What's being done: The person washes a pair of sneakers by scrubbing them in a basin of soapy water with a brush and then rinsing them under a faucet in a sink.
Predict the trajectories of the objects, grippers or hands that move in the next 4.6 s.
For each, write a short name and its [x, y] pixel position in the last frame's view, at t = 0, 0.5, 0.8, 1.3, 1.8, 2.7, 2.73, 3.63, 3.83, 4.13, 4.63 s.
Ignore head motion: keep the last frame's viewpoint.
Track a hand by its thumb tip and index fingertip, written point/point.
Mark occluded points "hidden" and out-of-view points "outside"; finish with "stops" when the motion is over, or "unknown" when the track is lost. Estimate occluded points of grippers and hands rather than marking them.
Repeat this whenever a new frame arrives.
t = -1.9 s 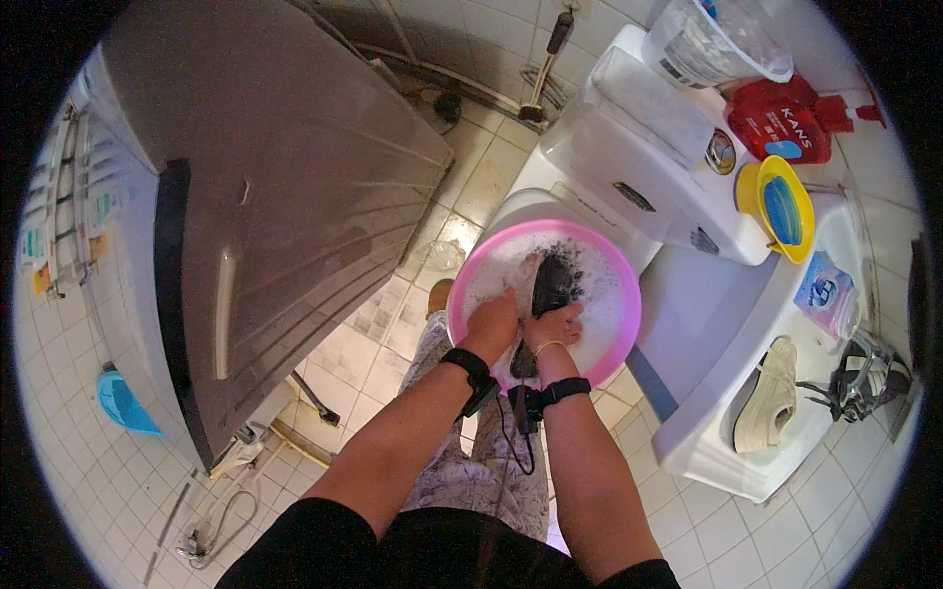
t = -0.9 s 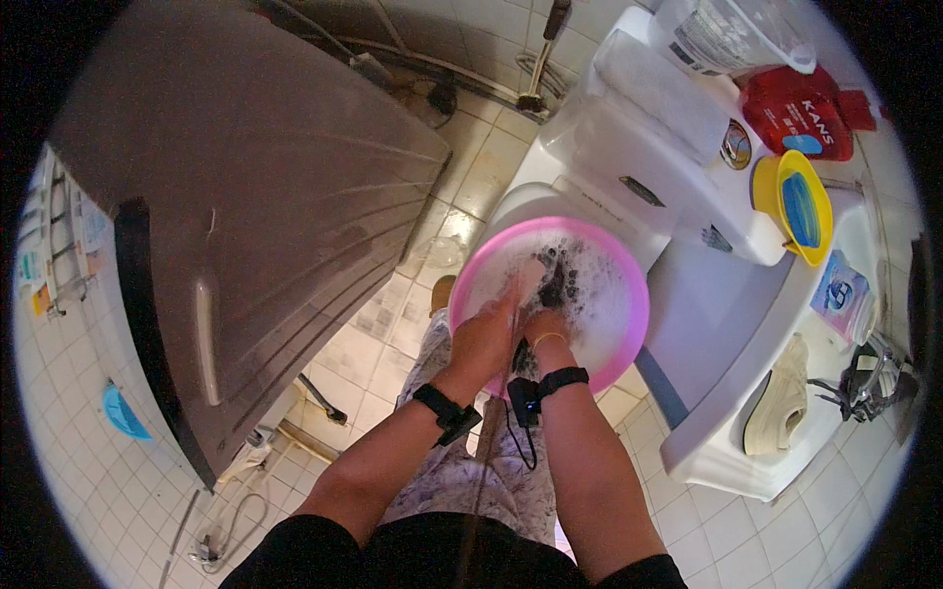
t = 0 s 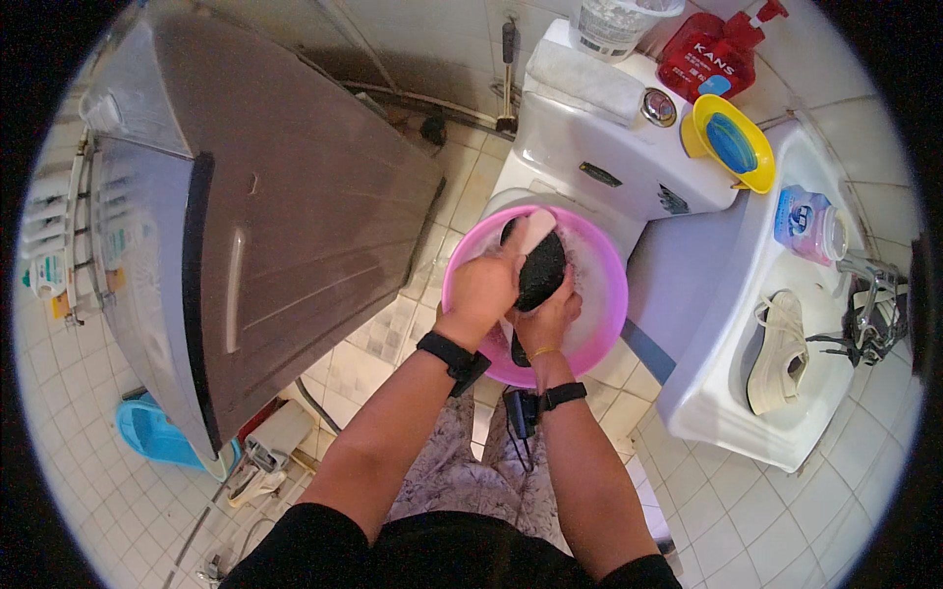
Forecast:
white sneaker with black sole: [538, 280] [559, 294] [573, 309] [569, 326] [553, 342] [542, 341] [545, 342] [565, 330] [563, 321] stops
pale pink scrubbing brush: [529, 237] [531, 254] [565, 297] [548, 302] [532, 302] hidden hidden [522, 292] [500, 290] [512, 282] [533, 294]
left hand: [511, 276]/[525, 240] [553, 306]/[527, 264] [574, 346]/[544, 299] [535, 322]/[532, 304] [518, 325]/[514, 303] [510, 308]/[518, 286] [512, 309]/[521, 286] [517, 315]/[529, 289] [496, 309]/[504, 277] [513, 312]/[519, 277] [535, 335]/[546, 300]
right hand: [511, 308]/[571, 267] [521, 316]/[603, 278] [545, 333]/[617, 291] [556, 358]/[602, 323] [555, 379]/[600, 327] [545, 385]/[573, 340] [550, 384]/[578, 340] [585, 339]/[606, 325] [599, 324]/[611, 319] [590, 322]/[611, 314] [603, 318]/[612, 315]

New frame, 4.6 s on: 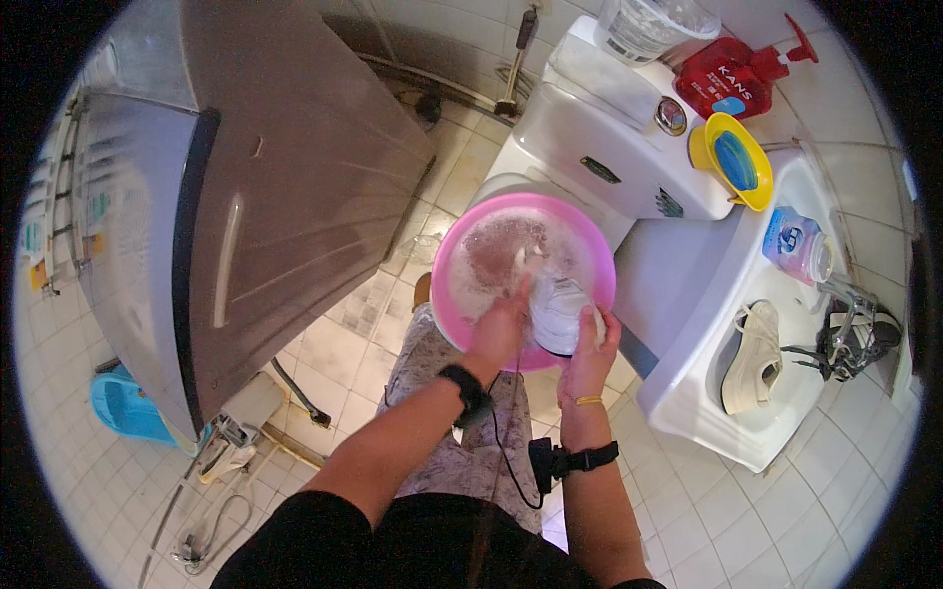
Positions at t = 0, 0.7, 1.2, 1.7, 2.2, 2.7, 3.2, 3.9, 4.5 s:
white sneaker with black sole: [554, 306] [567, 306] [574, 299] [573, 299] [574, 305] [569, 315] [573, 317] [576, 314] [532, 296]
pale pink scrubbing brush: [526, 280] [518, 274] [549, 290] [552, 299] [531, 277] [508, 271] [516, 292] hidden hidden
left hand: [524, 320]/[537, 286] [505, 305]/[506, 266] [527, 322]/[538, 277] [535, 348]/[559, 305] [525, 302]/[533, 270] [493, 286]/[498, 270] [517, 306]/[533, 289] [527, 287]/[523, 282] [481, 281]/[479, 277]
right hand: [594, 309]/[601, 306] [620, 313]/[615, 309] [600, 308]/[617, 314] [610, 312]/[625, 316] [600, 324]/[622, 321] [583, 355]/[614, 320] [597, 350]/[622, 315] [597, 345]/[622, 311] [521, 327]/[574, 274]

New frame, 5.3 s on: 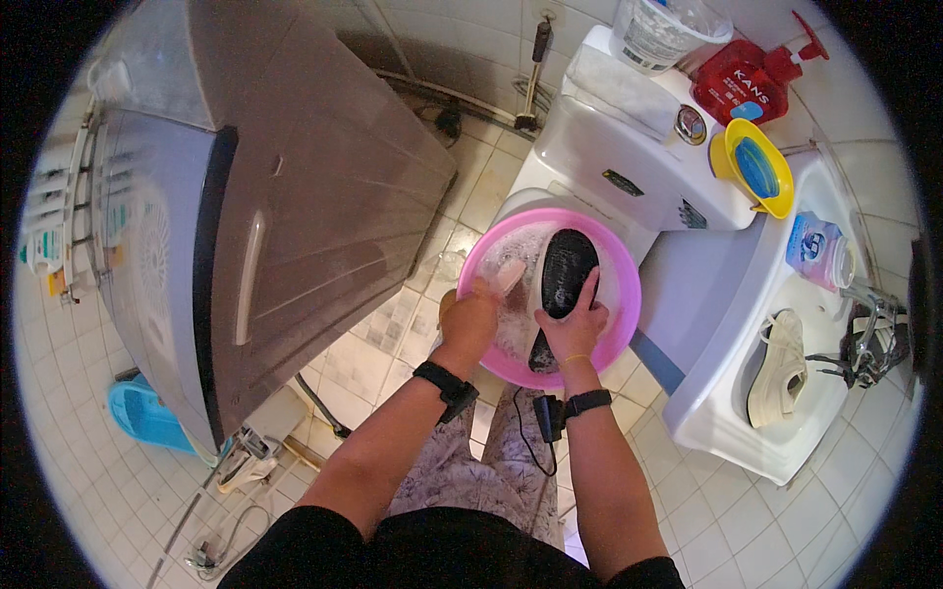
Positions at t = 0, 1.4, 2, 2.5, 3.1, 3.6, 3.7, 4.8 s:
white sneaker with black sole: [563, 289] [545, 300] [549, 297] [544, 301] stops
pale pink scrubbing brush: [505, 278] [549, 274] [547, 317] [560, 320] [569, 328] [525, 287] [515, 265] [542, 312]
left hand: [493, 297]/[483, 293] [535, 292]/[543, 275] [526, 338]/[545, 315] [536, 339]/[559, 316] [539, 344]/[563, 320] [513, 314]/[522, 288] [507, 279]/[514, 255] [526, 327]/[540, 304]
right hand: [542, 314]/[604, 270] [525, 351]/[570, 297] [542, 348]/[593, 309] [546, 352]/[591, 312] [558, 340]/[607, 293] [537, 345]/[566, 305] [532, 344]/[561, 303] [537, 350]/[577, 307]

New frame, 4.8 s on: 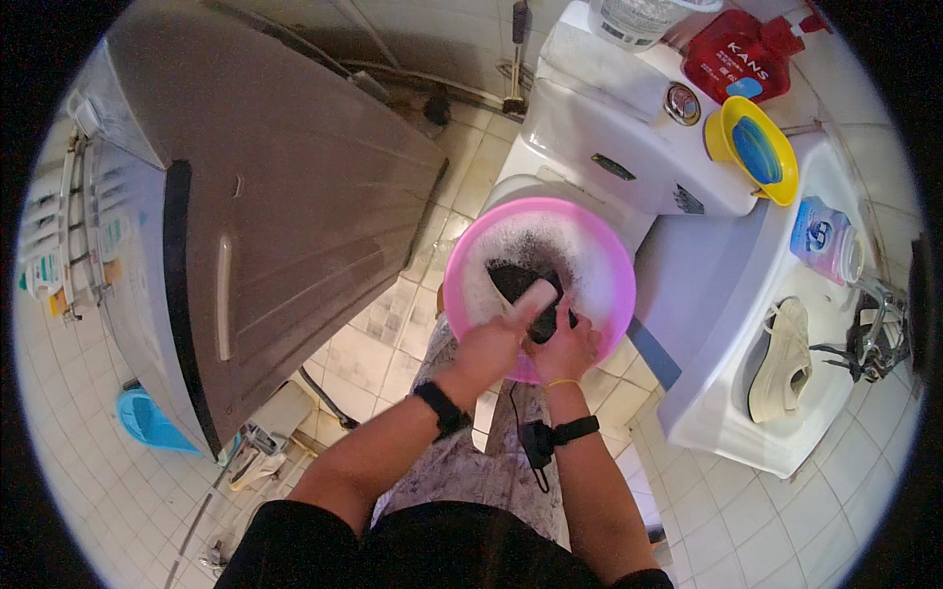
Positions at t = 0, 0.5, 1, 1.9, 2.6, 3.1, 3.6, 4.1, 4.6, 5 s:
white sneaker with black sole: [530, 297] [530, 297] [530, 296] [531, 295] [525, 266] [554, 288] [562, 309] [558, 312] [563, 322] [565, 320]
pale pink scrubbing brush: [530, 305] [496, 270] [487, 277] [498, 277] [507, 259] [557, 320] [547, 311] [578, 337] [565, 345] [567, 323]
left hand: [514, 322]/[528, 296] [487, 306]/[495, 271] [494, 309]/[486, 279] [502, 304]/[489, 285] [510, 288]/[481, 242] [537, 343]/[516, 264] [542, 355]/[530, 284] [536, 367]/[567, 338] [526, 357]/[558, 323] [536, 341]/[565, 308]
right hand: [527, 344]/[567, 298] [522, 339]/[560, 292] [528, 340]/[563, 293] [526, 302]/[533, 278] [511, 303]/[565, 242] [512, 327]/[597, 267] [527, 341]/[605, 283] [533, 338]/[593, 293] [541, 350]/[594, 318] [549, 360]/[604, 319]

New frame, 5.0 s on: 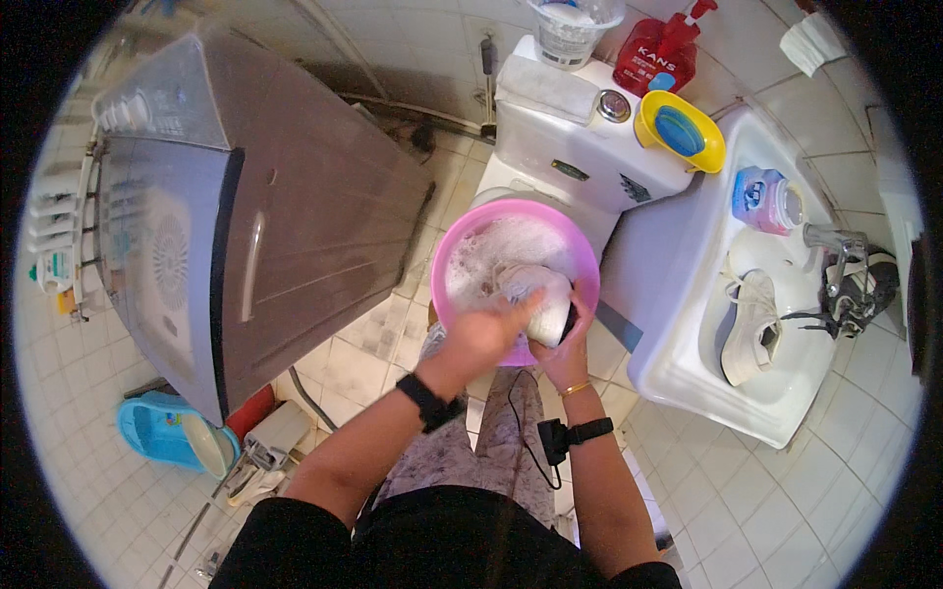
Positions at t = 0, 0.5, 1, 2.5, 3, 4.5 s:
white sneaker with black sole: [536, 299] [533, 304] [535, 294] [553, 278] [550, 285] [528, 305]
pale pink scrubbing brush: [536, 297] [545, 298] [497, 260] [553, 293] [496, 268] [504, 268]
left hand: [510, 316]/[533, 284] [516, 309]/[542, 284] [485, 272]/[492, 254] [534, 335]/[545, 288] [491, 303]/[494, 263] [495, 281]/[513, 265]
right hand: [526, 338]/[569, 294] [524, 346]/[553, 307] [531, 326]/[569, 292] [576, 287]/[602, 287] [554, 300]/[595, 292] [520, 355]/[544, 311]

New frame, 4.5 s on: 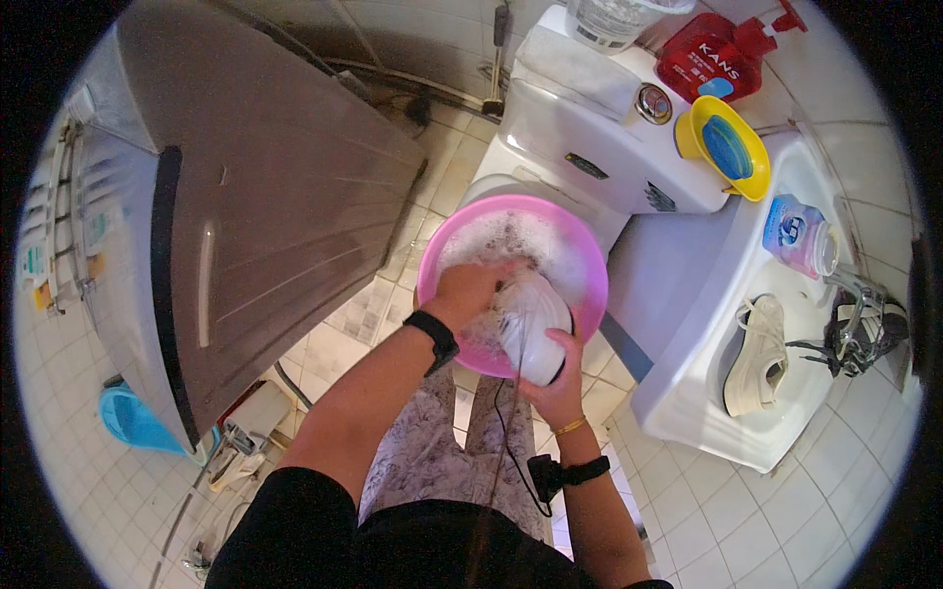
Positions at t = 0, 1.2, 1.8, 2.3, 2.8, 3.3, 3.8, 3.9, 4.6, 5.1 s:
white sneaker with black sole: [533, 320] [552, 315] [542, 299] [534, 276] [552, 289] [557, 289] [575, 290] [581, 292] [584, 277] [582, 281]
pale pink scrubbing brush: [508, 271] hidden hidden hidden hidden hidden [494, 272] [523, 296] [484, 283] [495, 282]
left hand: [498, 285]/[519, 268] [498, 290]/[513, 285] [491, 269]/[490, 260] [481, 274]/[483, 266] [495, 301]/[499, 305] [492, 298]/[489, 292] [477, 298]/[480, 275] [489, 317]/[495, 289] [474, 328]/[474, 283] [487, 317]/[484, 279]
right hand: [520, 372]/[551, 329] [551, 363]/[594, 321] [530, 338]/[589, 295] [519, 303]/[582, 246] [531, 315]/[580, 265] [533, 316]/[606, 274] [547, 312]/[627, 297] [555, 311]/[634, 302] [566, 299]/[638, 299] [576, 302]/[627, 298]

